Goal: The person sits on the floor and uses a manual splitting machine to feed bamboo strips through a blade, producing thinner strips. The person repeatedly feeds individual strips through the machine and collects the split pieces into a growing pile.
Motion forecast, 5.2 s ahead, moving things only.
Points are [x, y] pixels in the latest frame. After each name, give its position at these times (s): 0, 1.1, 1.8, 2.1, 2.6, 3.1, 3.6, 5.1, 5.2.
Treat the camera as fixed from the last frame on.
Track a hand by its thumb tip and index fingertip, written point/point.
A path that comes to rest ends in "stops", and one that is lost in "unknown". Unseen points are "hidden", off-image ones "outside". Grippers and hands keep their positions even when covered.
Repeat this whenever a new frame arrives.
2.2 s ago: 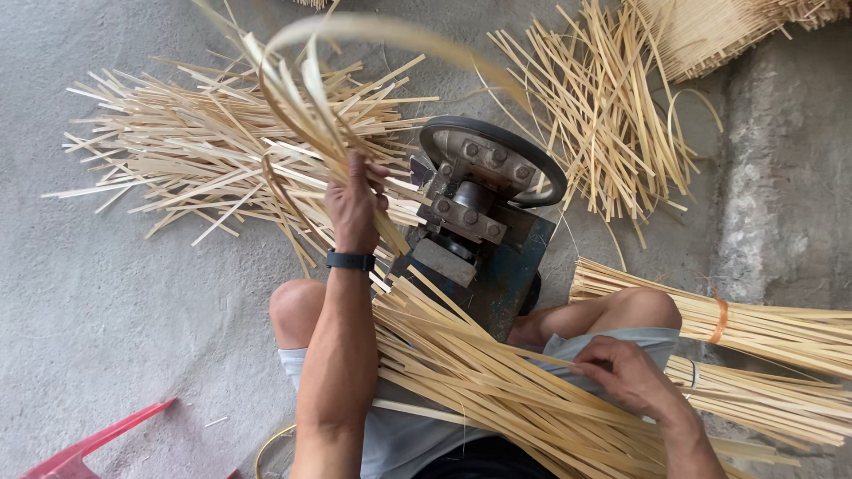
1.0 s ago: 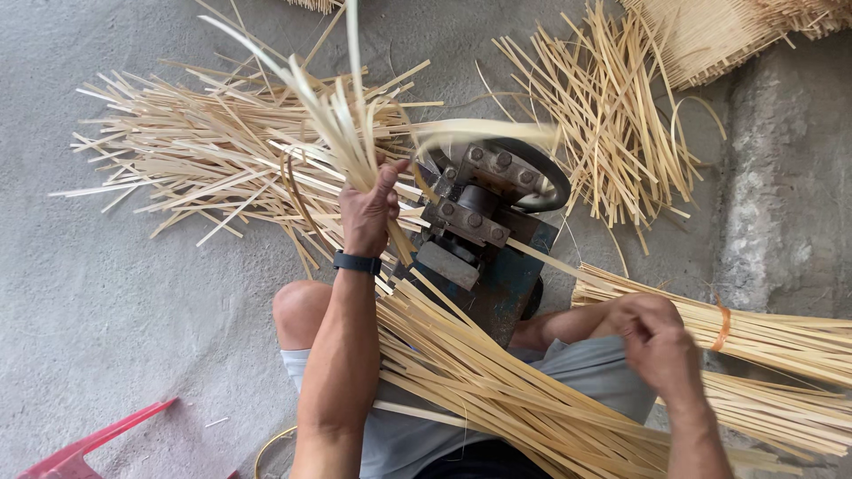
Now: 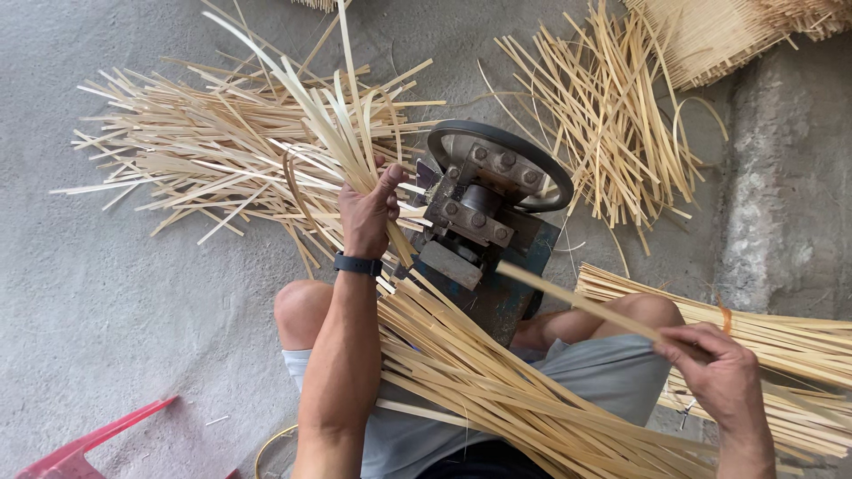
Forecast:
bunch of thin split bamboo strips: [346, 144] [354, 141] [329, 136] [320, 144] [339, 142] [339, 139] [329, 144] [342, 140] [343, 139]
loose bundle of unsplit bamboo strips: [519, 402] [519, 402] [519, 402] [519, 402] [519, 402] [520, 399] [550, 364] [547, 372] [547, 372]
single bamboo strip: [626, 322] [565, 269] hidden hidden hidden hidden hidden hidden hidden
single bamboo strip: hidden hidden [613, 331] [612, 294] [565, 270] hidden hidden hidden hidden
single bamboo strip: hidden hidden hidden hidden hidden hidden hidden [616, 295] [594, 286]
left hand: [394, 168]/[386, 161] [410, 172]/[404, 167] [362, 155]/[375, 162] [354, 155]/[363, 171] [389, 164]/[382, 162] [368, 158]/[381, 173] [358, 156]/[372, 172] [384, 163]/[382, 162] [387, 163]/[381, 162]
right hand: [658, 350]/[658, 338] [611, 303]/[617, 287] [633, 348]/[632, 337] [644, 310]/[648, 305] [609, 300]/[616, 288] [519, 447]/[517, 353] [544, 363]/[536, 314] [614, 305]/[616, 292] [593, 300]/[594, 281]

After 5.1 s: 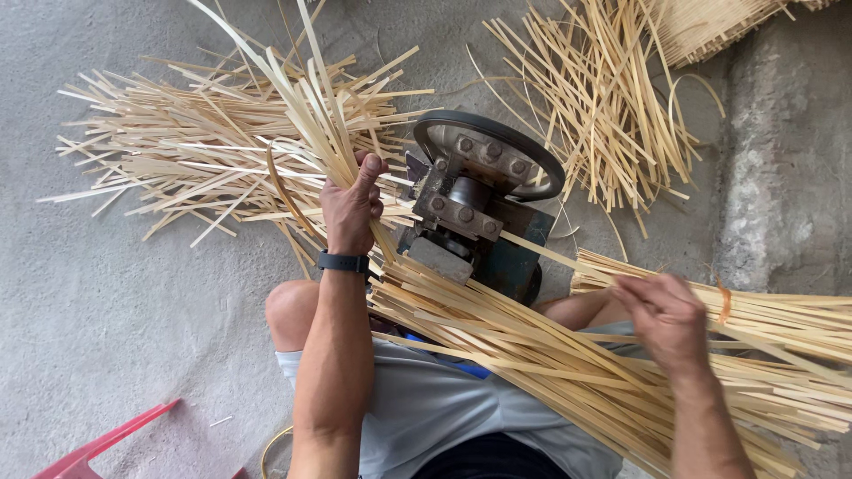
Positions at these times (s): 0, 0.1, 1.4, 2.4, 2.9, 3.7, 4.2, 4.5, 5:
bunch of thin split bamboo strips: [326, 136] [327, 135] [326, 138] [327, 138] [337, 134] [294, 142] [313, 145] [309, 145] [319, 137]
single bamboo strip: [612, 282] [590, 274] hidden hidden hidden hidden hidden hidden hidden
single bamboo strip: hidden hidden [594, 344] [634, 289] [564, 257] hidden hidden hidden hidden
single bamboo strip: hidden hidden hidden hidden hidden [612, 287] [554, 244] hidden hidden
single bamboo strip: hidden hidden hidden hidden hidden hidden hidden [624, 345] [608, 277]
left hand: [370, 157]/[369, 156] [374, 158]/[368, 156] [371, 157]/[371, 159] [372, 158]/[372, 158] [380, 161]/[380, 158] [326, 152]/[341, 155] [353, 153]/[359, 159] [343, 153]/[357, 161] [355, 150]/[363, 155]
right hand: [611, 292]/[613, 279] [589, 288]/[589, 269] [594, 352]/[600, 331] [675, 319]/[675, 304] [606, 298]/[627, 272] [627, 303]/[628, 294] [537, 313]/[539, 302] [568, 336]/[566, 326] [608, 286]/[608, 276]

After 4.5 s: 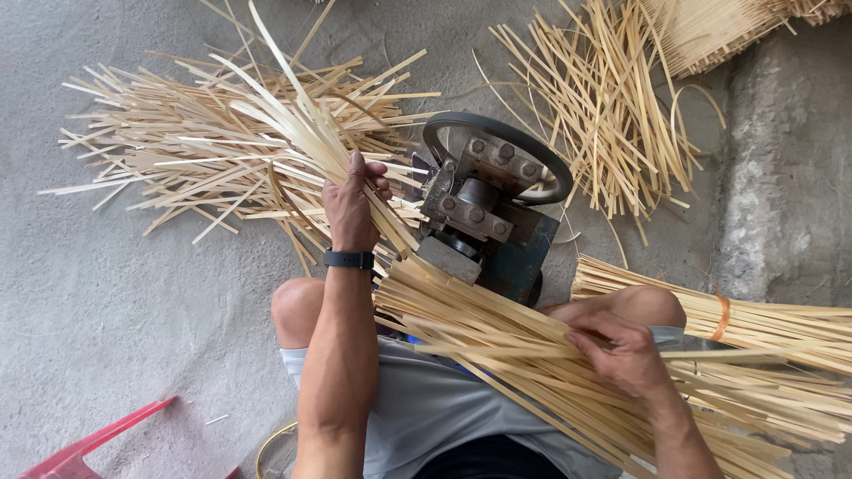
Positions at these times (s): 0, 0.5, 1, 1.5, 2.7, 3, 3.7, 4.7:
bunch of thin split bamboo strips: [317, 144] [328, 136] [342, 138] [310, 130] [340, 129] [300, 131] [322, 137] [328, 137]
single bamboo strip: [626, 350] [611, 282] [537, 245] hidden hidden hidden hidden hidden
single bamboo strip: hidden hidden hidden [625, 321] [279, 114] hidden hidden hidden
single bamboo strip: hidden hidden hidden hidden [624, 338] [632, 301] [595, 275] hidden
left hand: [351, 152]/[364, 160] [363, 150]/[370, 155] [386, 160]/[378, 159] [345, 149]/[356, 148] [373, 151]/[395, 168] [336, 146]/[348, 148] [371, 153]/[368, 153] [366, 153]/[371, 163]
right hand: [570, 341]/[568, 330] [611, 292]/[611, 281] [551, 339]/[553, 312] [657, 340]/[660, 328] [596, 343]/[598, 335] [672, 327]/[672, 316] [628, 299]/[632, 289] [603, 366]/[613, 363]

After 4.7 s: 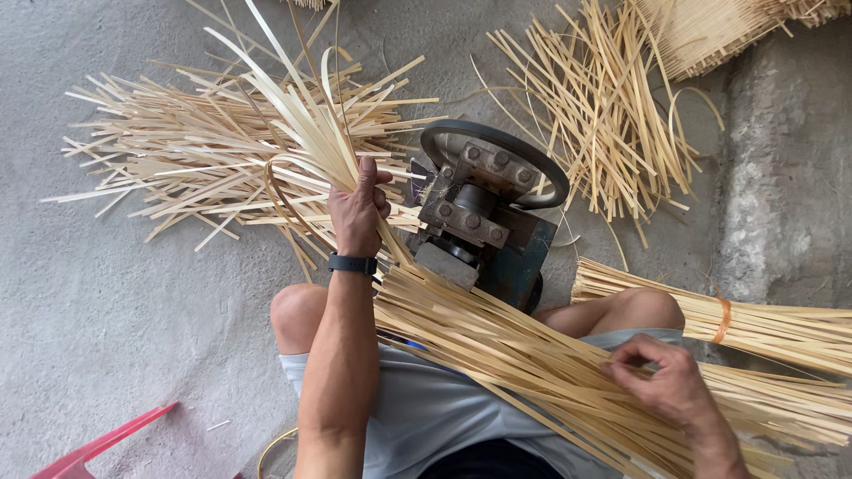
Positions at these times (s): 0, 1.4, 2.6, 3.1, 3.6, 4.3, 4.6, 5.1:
bunch of thin split bamboo strips: [326, 144] [330, 141] [338, 137] [290, 143] [328, 138] [309, 135] [305, 143] [331, 142]
single bamboo strip: [606, 366] [618, 308] [269, 120] hidden hidden hidden hidden hidden
single bamboo strip: hidden hidden [590, 328] [616, 288] [556, 262] [258, 120] hidden hidden
single bamboo strip: hidden hidden hidden hidden hidden [622, 312] [605, 290] [558, 252]
left hand: [364, 160]/[370, 169] [363, 157]/[374, 169] [369, 159]/[382, 164] [331, 151]/[340, 165] [388, 162]/[385, 167] [345, 154]/[357, 159] [351, 154]/[353, 167] [380, 158]/[385, 167]
right hand: [603, 369]/[613, 367] [639, 327]/[634, 324] [595, 337]/[595, 326] [637, 305]/[641, 292] [593, 290]/[601, 272] [642, 330]/[642, 320] [618, 296]/[621, 290] [565, 330]/[568, 315]

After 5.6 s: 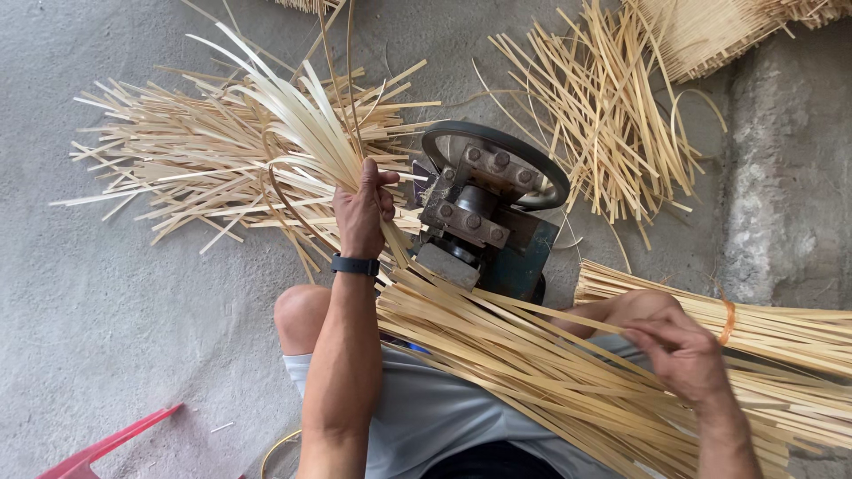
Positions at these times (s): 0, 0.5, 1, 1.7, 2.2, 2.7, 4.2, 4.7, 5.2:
bunch of thin split bamboo strips: [329, 144] [333, 144] [328, 144] [295, 152] [303, 149] [323, 141] [344, 135] [298, 144] [322, 139]
single bamboo strip: [612, 329] [603, 286] [548, 251] hidden hidden hidden hidden hidden hidden
single bamboo strip: hidden hidden hidden [630, 321] [633, 290] [562, 254] hidden hidden hidden
single bamboo strip: hidden hidden hidden hidden hidden hidden [580, 337] [634, 294] [576, 260]
left hand: [366, 160]/[375, 168] [389, 168]/[379, 164] [402, 171]/[376, 166] [353, 165]/[337, 156] [353, 161]/[341, 153] [383, 167]/[369, 162] [386, 162]/[389, 161] [344, 155]/[351, 174] [386, 165]/[371, 164]
right hand: [629, 337]/[627, 327] [614, 292]/[620, 289] [570, 333]/[573, 322] [659, 336]/[661, 327] [674, 312]/[681, 304] [563, 355]/[565, 340] [578, 340]/[582, 327] [672, 308]/[678, 303] [567, 321]/[567, 312]

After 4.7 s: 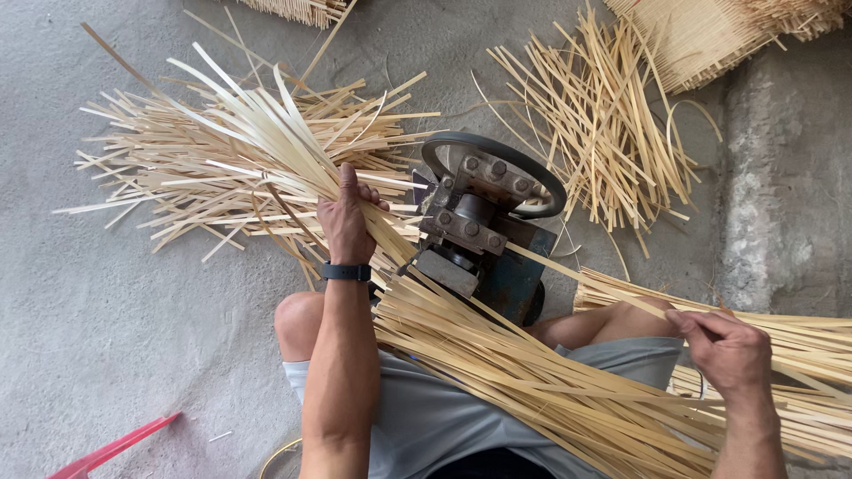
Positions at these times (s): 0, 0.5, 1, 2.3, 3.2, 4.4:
bunch of thin split bamboo strips: [300, 153] [324, 149] [329, 152] [334, 145] [342, 157] [234, 145]
single bamboo strip: [632, 302] [574, 268] hidden hidden hidden hidden
single bamboo strip: hidden hidden [579, 353] [435, 212] hidden hidden
single bamboo strip: hidden hidden hidden [579, 356] [616, 340] hidden
left hand: [345, 164]/[352, 183] [386, 174]/[371, 173] [375, 171]/[374, 171] [399, 181]/[374, 181] [393, 187]/[381, 184] [304, 169]/[302, 158]
right hand: [671, 316]/[676, 311] [566, 328]/[566, 319] [578, 354]/[580, 350] [565, 358]/[567, 350] [640, 358]/[638, 351] [583, 364]/[587, 358]

